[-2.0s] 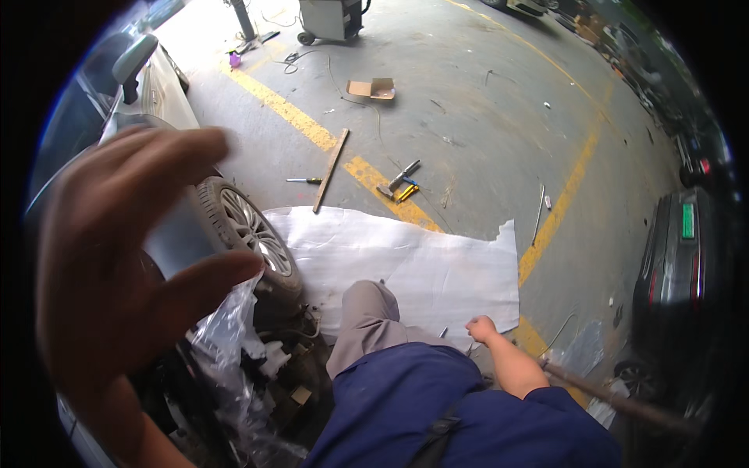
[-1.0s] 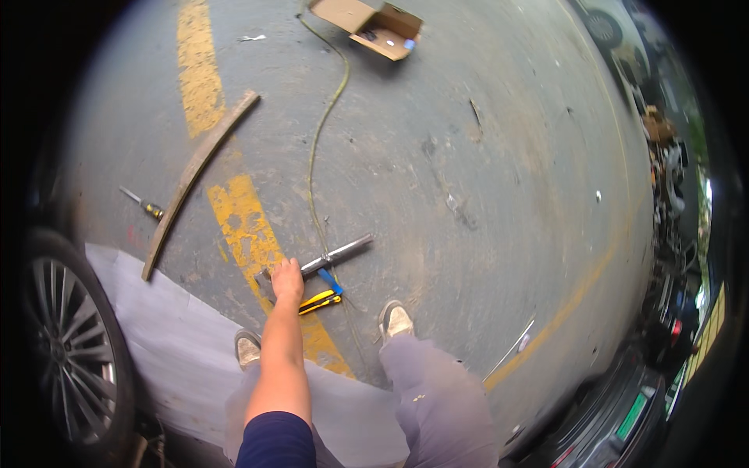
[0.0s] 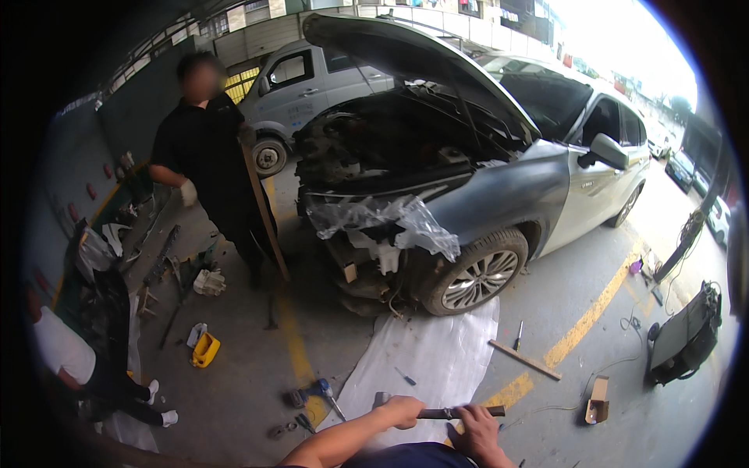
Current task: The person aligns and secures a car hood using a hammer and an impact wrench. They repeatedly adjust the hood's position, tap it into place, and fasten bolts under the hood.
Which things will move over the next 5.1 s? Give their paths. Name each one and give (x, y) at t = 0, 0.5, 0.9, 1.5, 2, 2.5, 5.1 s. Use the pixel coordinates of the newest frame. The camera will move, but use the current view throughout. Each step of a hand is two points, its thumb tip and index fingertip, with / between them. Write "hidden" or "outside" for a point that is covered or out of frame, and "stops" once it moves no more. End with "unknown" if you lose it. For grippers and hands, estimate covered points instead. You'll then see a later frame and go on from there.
short-handled sledge hammer: (435, 412) (397, 343) (452, 209) (320, 307) (226, 313) (283, 186) (342, 76)
silver-white car hood: (421, 68) (421, 68) (421, 68) (447, 48) (461, 53) (457, 75) hidden
left hand: (412, 419)/(417, 417) (348, 315)/(353, 308) (268, 115)/(266, 108) (318, 13)/(313, 3) (350, 11)/(345, 6) (326, 46)/(328, 38) unknown
right hand: (451, 427)/(457, 411) (379, 353)/(395, 353) (428, 211)/(436, 208) (315, 241)/(322, 255) (233, 262)/(230, 270) (273, 165)/(265, 160) (318, 70)/(321, 69)

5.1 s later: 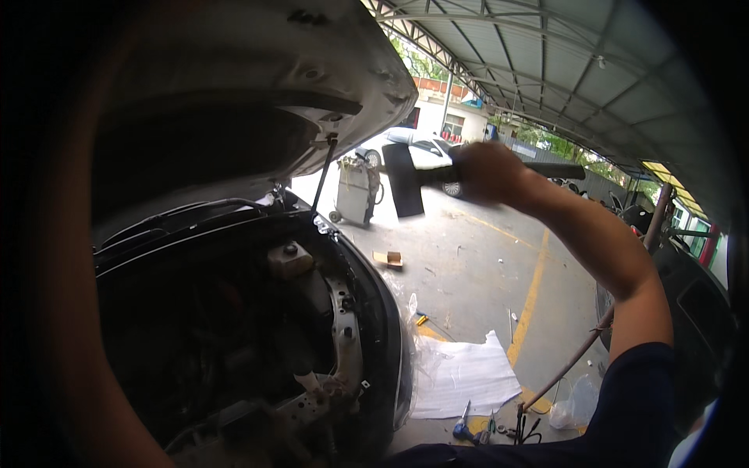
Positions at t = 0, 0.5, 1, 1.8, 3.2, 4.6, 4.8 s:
short-handled sledge hammer: (454, 174) (453, 125) (469, 103) (450, 153) (481, 190) (501, 385) (509, 383)
silver-white car hood: hidden (241, 107) (241, 98) (240, 83) (243, 84) (306, 238) (282, 244)
right hand: (464, 170)/(465, 168) (474, 137)/(471, 136) (466, 182)/(477, 182) (461, 153)/(465, 152) (465, 225)/(463, 223) (507, 380)/(512, 382) (513, 380)/(519, 383)

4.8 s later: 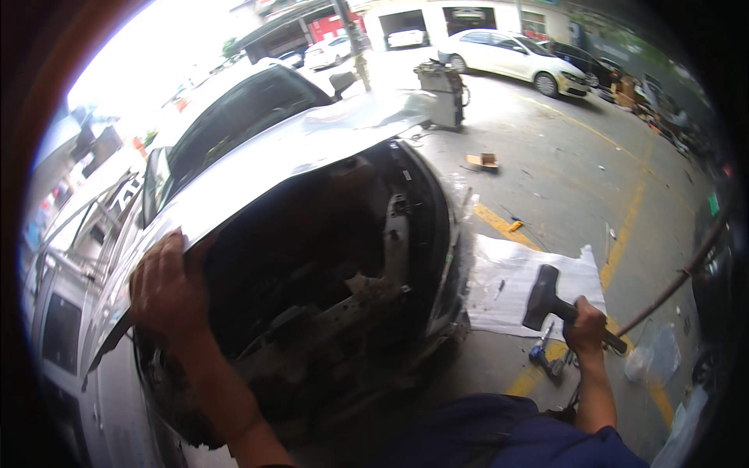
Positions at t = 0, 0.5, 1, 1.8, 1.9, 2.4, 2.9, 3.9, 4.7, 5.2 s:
short-handled sledge hammer: (566, 311) (550, 331) (566, 338) (531, 382) (528, 389) (525, 393) (538, 394) (578, 332) (551, 233) (539, 253)
silver-white car hood: (252, 170) (271, 206) (322, 244) (338, 245) (336, 244) (332, 249) (359, 239) (361, 207) (359, 184) (347, 170)
left hand: (202, 235)/(178, 236) (251, 282)/(217, 274) (303, 349)/(287, 335) (339, 382)/(319, 338) (340, 381)/(321, 338) (331, 390)/(317, 351) (373, 369)/(364, 340) (421, 277)/(419, 271) (406, 185)/(386, 185) (408, 189)/(384, 183)
right hand: (572, 309)/(578, 314) (560, 329)/(564, 334) (569, 341)/(572, 340) (530, 399)/(533, 398) (527, 405)/(530, 405) (520, 411)/(523, 410) (536, 413)/(535, 412) (577, 345)/(582, 349) (561, 243)/(564, 247) (547, 266)/(549, 270)

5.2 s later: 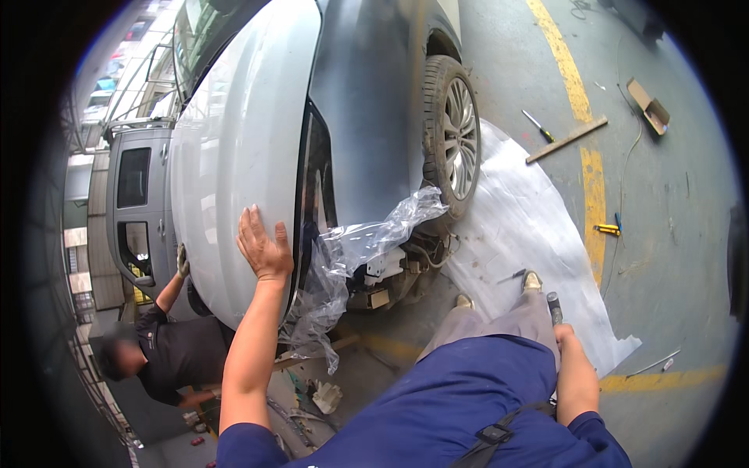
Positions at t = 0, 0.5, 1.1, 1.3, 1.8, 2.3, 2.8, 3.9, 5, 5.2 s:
short-handled sledge hammer: (556, 314) (572, 313) (578, 297) (578, 297) (578, 297) (578, 297) (578, 297) (578, 297) hidden hidden
silver-white car hood: (240, 152) (244, 138) (243, 158) (238, 182) (241, 216) (244, 203) (242, 156) (224, 187) (257, 100) (263, 97)
left hand: (281, 222)/(254, 205) (295, 224)/(256, 208) (295, 216)/(261, 210) (297, 221)/(263, 215) (285, 289)/(254, 283) (307, 297)/(265, 277) (354, 147)/(317, 102) (308, 174)/(268, 167) (328, 107)/(273, 110) (334, 108)/(280, 105)
right hand: (552, 330)/(549, 333) (568, 309)/(568, 313) (569, 239)/(569, 238) (494, 197)/(497, 192) (266, 181)/(256, 147) (274, 204)/(253, 176) (390, 130)/(388, 110) (364, 74)/(385, 77) (344, 104)/(353, 96) (344, 107)/(359, 101)

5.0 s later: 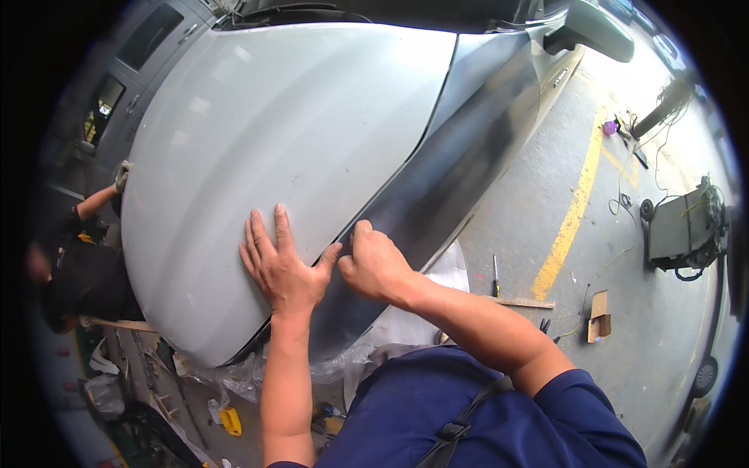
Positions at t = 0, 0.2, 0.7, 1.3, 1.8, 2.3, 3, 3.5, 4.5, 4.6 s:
silver-white car hood: (269, 164) (277, 169) (274, 152) (263, 140) stops
left hand: (333, 246)/(278, 207) (338, 253)/(288, 211) (340, 242)/(286, 204) (299, 364)/(259, 360) (359, 441)/(357, 443) (273, 436)/(279, 439) (139, 345)/(125, 335) (154, 350)/(153, 344) (148, 276)/(148, 277) (147, 275)/(147, 276)
right hand: (350, 256)/(364, 243) (348, 263)/(365, 254) (356, 219)/(361, 218) (418, 172)/(431, 130) (374, 233)/(384, 186) (259, 261)/(259, 243) (159, 284)/(152, 261) (160, 273)/(158, 254) (122, 227)/(125, 213) (120, 224)/(123, 211)

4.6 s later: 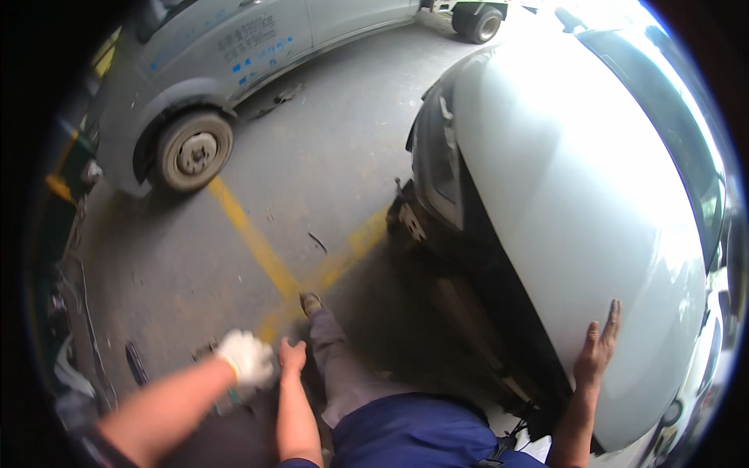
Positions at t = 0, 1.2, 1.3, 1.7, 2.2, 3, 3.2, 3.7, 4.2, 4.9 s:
left hand: (300, 341)/(283, 337) (251, 169)/(252, 174) (262, 155)/(262, 160) (296, 113)/(296, 117) (340, 74)/(338, 78) (408, 74)/(406, 77) (422, 88)/(420, 92) (539, 51)/(541, 73) (508, 45)/(502, 63) (462, 106)/(460, 128)
right hand: (597, 322)/(615, 301) (336, 107)/(345, 109) (333, 115)/(342, 119) (341, 85)/(350, 94) (375, 73)/(378, 82) (308, 105)/(304, 111) (311, 112)/(311, 120) (286, 155)/(288, 167) (286, 265)/(287, 275) (406, 439)/(406, 439)

